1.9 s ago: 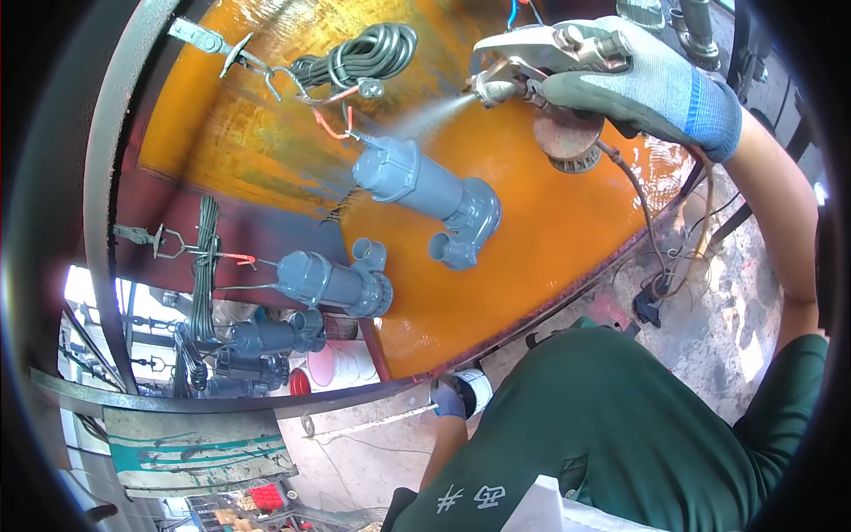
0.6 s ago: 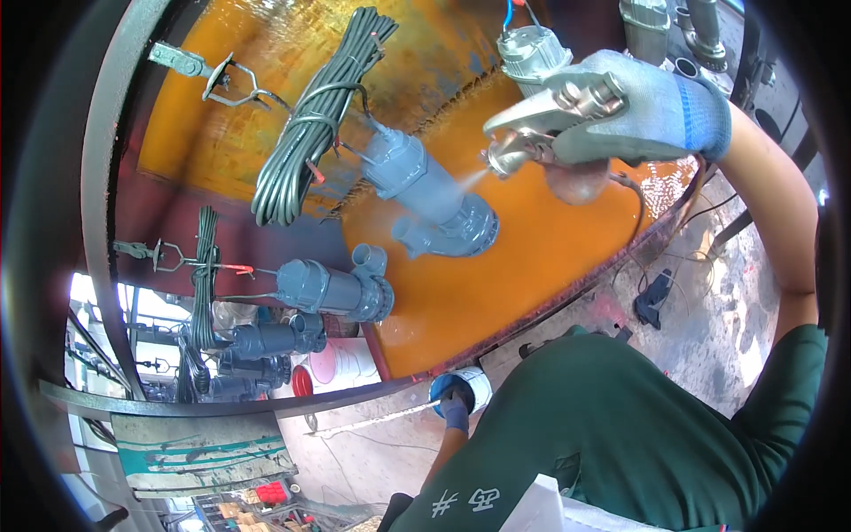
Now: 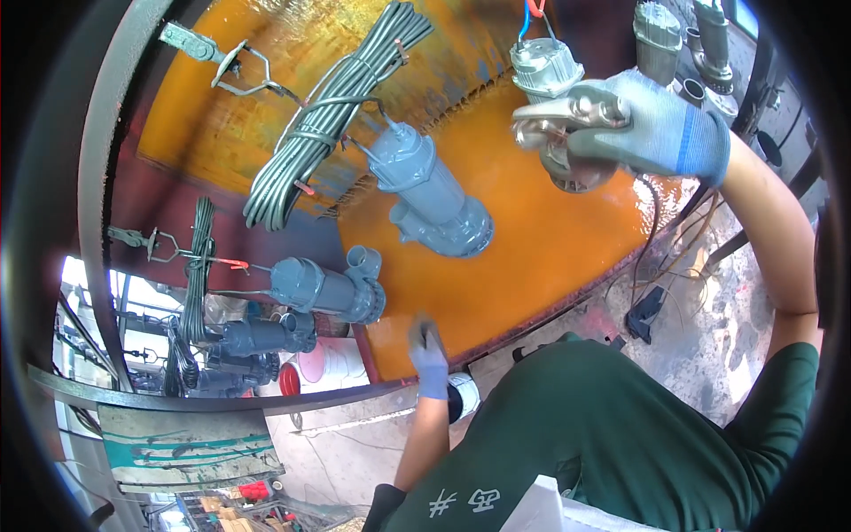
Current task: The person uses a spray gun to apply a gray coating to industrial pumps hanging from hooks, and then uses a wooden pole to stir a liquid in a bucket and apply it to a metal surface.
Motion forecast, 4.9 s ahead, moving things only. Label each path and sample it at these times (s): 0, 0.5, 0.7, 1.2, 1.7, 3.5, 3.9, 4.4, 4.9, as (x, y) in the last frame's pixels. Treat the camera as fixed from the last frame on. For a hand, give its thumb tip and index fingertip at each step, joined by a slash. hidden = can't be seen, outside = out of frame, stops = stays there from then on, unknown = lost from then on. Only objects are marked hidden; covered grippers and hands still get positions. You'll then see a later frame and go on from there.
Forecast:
metal spray gun: (552, 124) (571, 159) (591, 148) (565, 58) (508, 39) hidden hidden hidden hidden
left hand: (428, 327)/(424, 316) (295, 228)/(252, 215) (266, 216)/(233, 212) (274, 219)/(259, 178) (271, 215)/(272, 199) (406, 203)/(334, 174) (513, 323)/(511, 320) (493, 413)/(487, 404) (484, 427)/(487, 423)
right hand: (577, 139)/(565, 123) (596, 175)/(579, 162) (612, 168)/(597, 158) (588, 78)/(576, 70) (532, 64)/(476, 47) (671, 397)/(674, 400) (747, 363)/(752, 362) (801, 325)/(808, 320) (667, 396)/(669, 388)

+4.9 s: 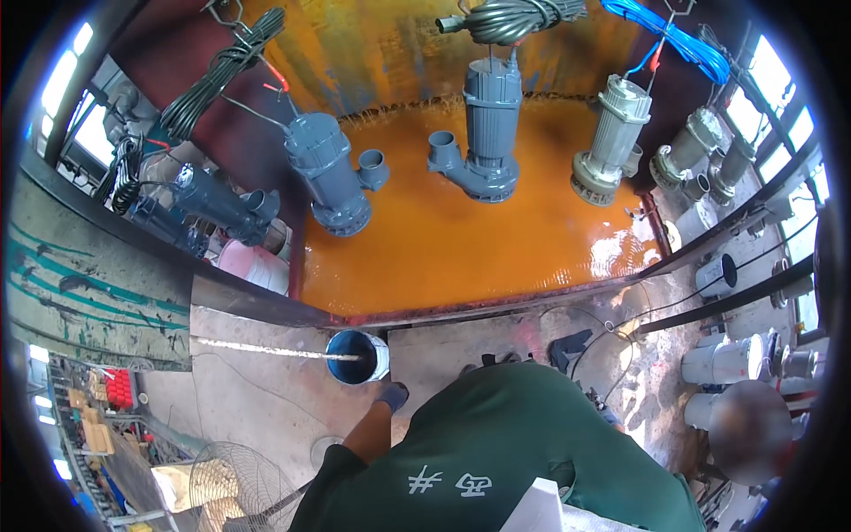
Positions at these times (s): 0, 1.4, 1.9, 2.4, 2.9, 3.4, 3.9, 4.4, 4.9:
metal spray gun: hidden (586, 399) (584, 401) (595, 402) (617, 365) (629, 332) (644, 321) (651, 299) (663, 293)
left hand: (399, 395)/(401, 392) (391, 375)/(392, 376) (404, 353)/(403, 353) (433, 353)/(432, 352) (485, 321)/(478, 310) (597, 126)/(602, 98) (624, 94)/(610, 74) (632, 97)/(611, 78) (634, 98)/(616, 79)
right hand: (586, 412)/(587, 407) (577, 411)/(584, 405) (573, 413)/(579, 408) (585, 412)/(591, 406) (610, 372)/(611, 370) (628, 342)/(630, 335) (643, 329)/(643, 328) (650, 307)/(648, 304) (659, 298)/(658, 294)

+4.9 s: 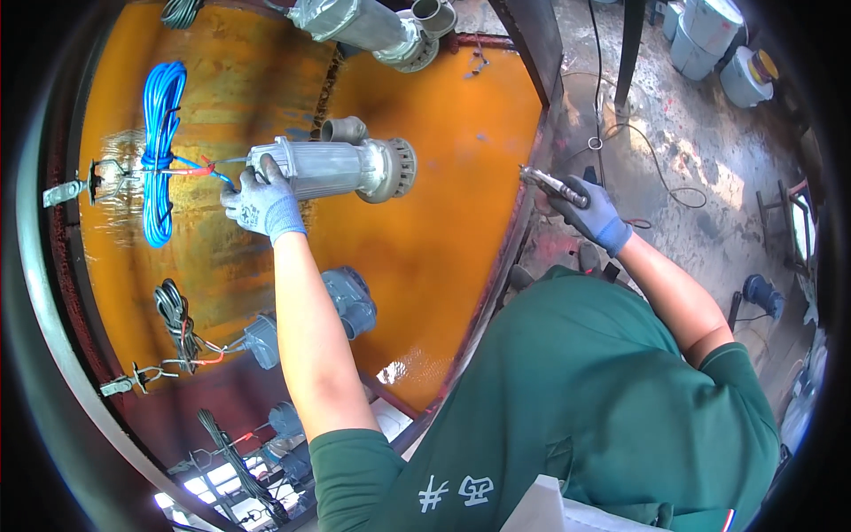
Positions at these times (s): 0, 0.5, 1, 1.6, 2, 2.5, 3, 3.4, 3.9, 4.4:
metal spray gun: (551, 186) (535, 180) (502, 198) (486, 185) (479, 194) (482, 196) (471, 198) (477, 187) (478, 177) (491, 163)
silver pump with coiled blue cable: (330, 169) (329, 162) (329, 162) (327, 174) (324, 175) (321, 177) (312, 175) (305, 170) (321, 161) (318, 165)
left hand: (269, 157)/(249, 171) (278, 158)/(247, 164) (282, 164)/(251, 163) (266, 176)/(247, 182) (251, 172)/(223, 182) (236, 167)/(246, 172) (236, 165)/(240, 151) (212, 196)/(216, 189) (247, 197)/(232, 188) (249, 191)/(235, 190)
right hand: (549, 206)/(549, 191) (538, 200)/(544, 189) (510, 212)/(519, 195) (492, 199)/(503, 185) (483, 209)/(496, 195) (486, 210)/(493, 206) (471, 215)/(478, 214) (475, 198)/(481, 198) (480, 188)/(489, 185) (493, 175)/(501, 171)

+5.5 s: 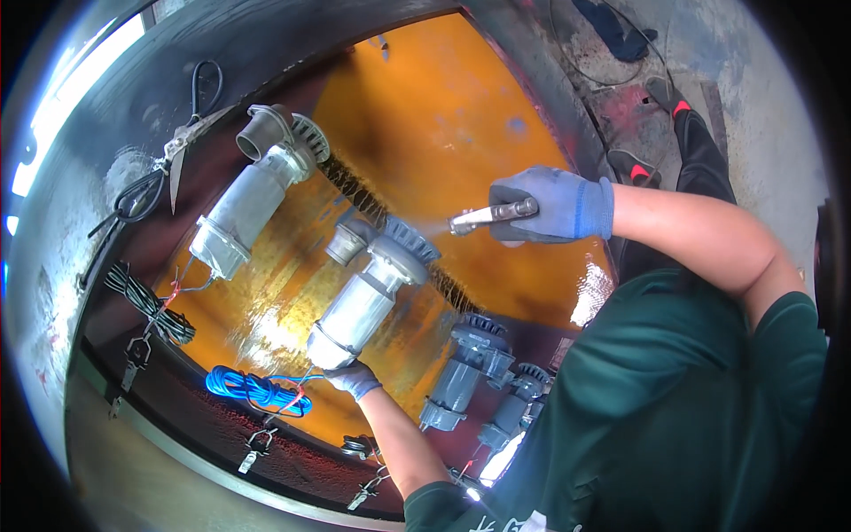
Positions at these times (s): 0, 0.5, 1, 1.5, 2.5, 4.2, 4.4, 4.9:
metal spray gun: (489, 215) (464, 202) (465, 198) (511, 244) (483, 221) (521, 159) (532, 194) (544, 183)
silver pump with coiled blue cable: (366, 298) (369, 304) (365, 306) (361, 309) (351, 294) (361, 309) (352, 312) (348, 313)
left hand: (321, 355)/(318, 340) (321, 345)/(319, 330) (317, 351)/(313, 335) (307, 371)/(314, 366) (313, 365)/(313, 350) (337, 339)/(319, 332) (334, 338)/(312, 333) (334, 346)/(305, 337)
right hand: (504, 237)/(511, 225) (481, 226)/(495, 213) (475, 213)/(487, 196) (528, 257)/(534, 239) (491, 235)/(508, 217) (524, 177)/(536, 188) (538, 205)/(542, 206) (557, 198)/(557, 196)

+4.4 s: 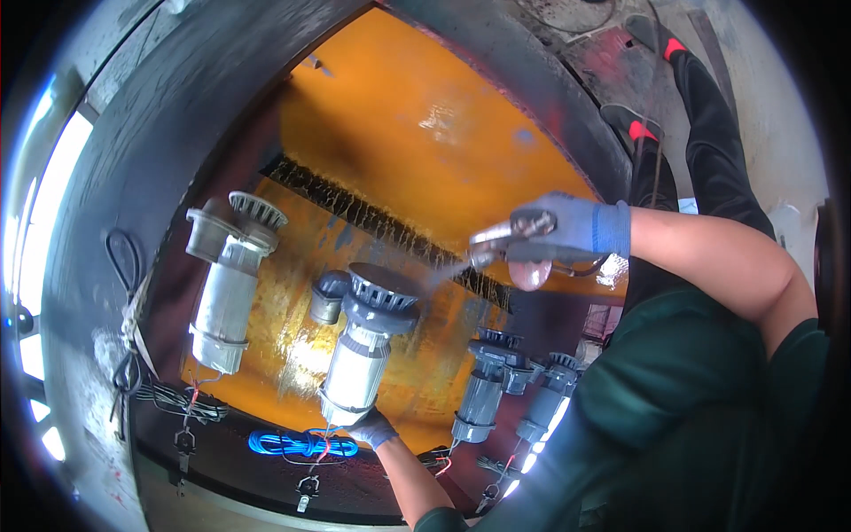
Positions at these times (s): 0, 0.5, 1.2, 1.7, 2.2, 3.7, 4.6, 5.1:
metal spray gun: (508, 237) (516, 235) (528, 250) (473, 209) (465, 329) (390, 434) (374, 434) (363, 449)
silver pump with coiled blue cable: (364, 351) (359, 355) (367, 350) (369, 346) (376, 337) (373, 326) (373, 385) (373, 373)
left hand: (352, 381)/(331, 379) (352, 390)/(324, 389) (356, 383)/(330, 384) (347, 382)/(327, 382) (345, 390)/(340, 378) (337, 365)/(335, 359) (346, 394)/(330, 399) (354, 391)/(344, 390)
right hand: (514, 256)/(524, 246) (533, 256)/(537, 243) (545, 266)/(552, 250) (484, 233)/(502, 226) (484, 355)/(496, 323) (409, 443)/(396, 433) (397, 444)/(398, 429) (387, 462)/(382, 449)

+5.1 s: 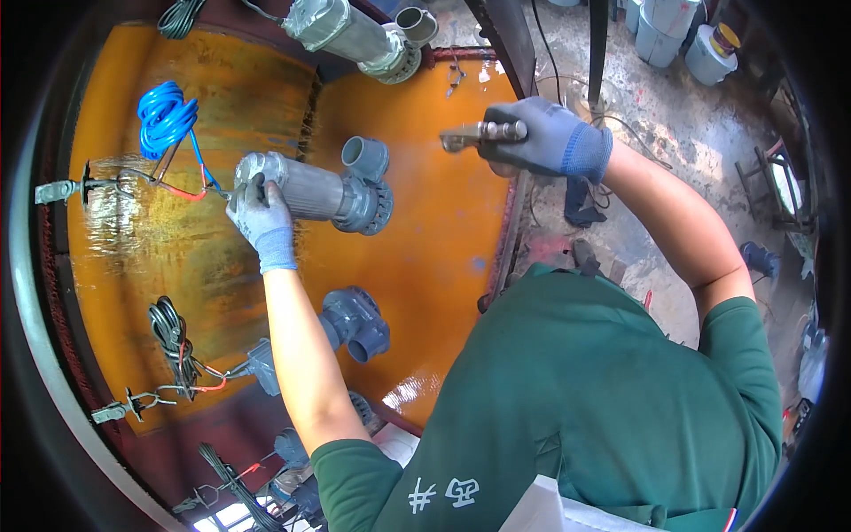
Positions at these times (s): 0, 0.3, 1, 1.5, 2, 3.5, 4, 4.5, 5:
metal spray gun: (479, 134) (508, 161) (526, 130) (521, 136) (479, 176) (316, 228) (415, 107) (411, 129) (407, 181)
silver pump with coiled blue cable: (311, 192) (323, 181) (334, 162) (323, 168) (320, 170) (263, 204) (281, 190) (291, 183) (291, 182)
left hand: (270, 185)/(258, 176) (186, 183)/(144, 176) (163, 192)/(136, 179) (151, 267)/(132, 257) (144, 267)/(119, 259) (144, 156)/(155, 134) (154, 147)/(152, 124) (155, 148)/(153, 127) (144, 185)/(147, 166)
right hand: (489, 155)/(503, 146) (519, 179)/(522, 168) (536, 145)/(542, 139) (532, 156)/(535, 152) (490, 184)/(498, 173) (334, 222)/(330, 204) (424, 130)/(433, 123) (417, 140)/(428, 126) (419, 194)/(427, 170)

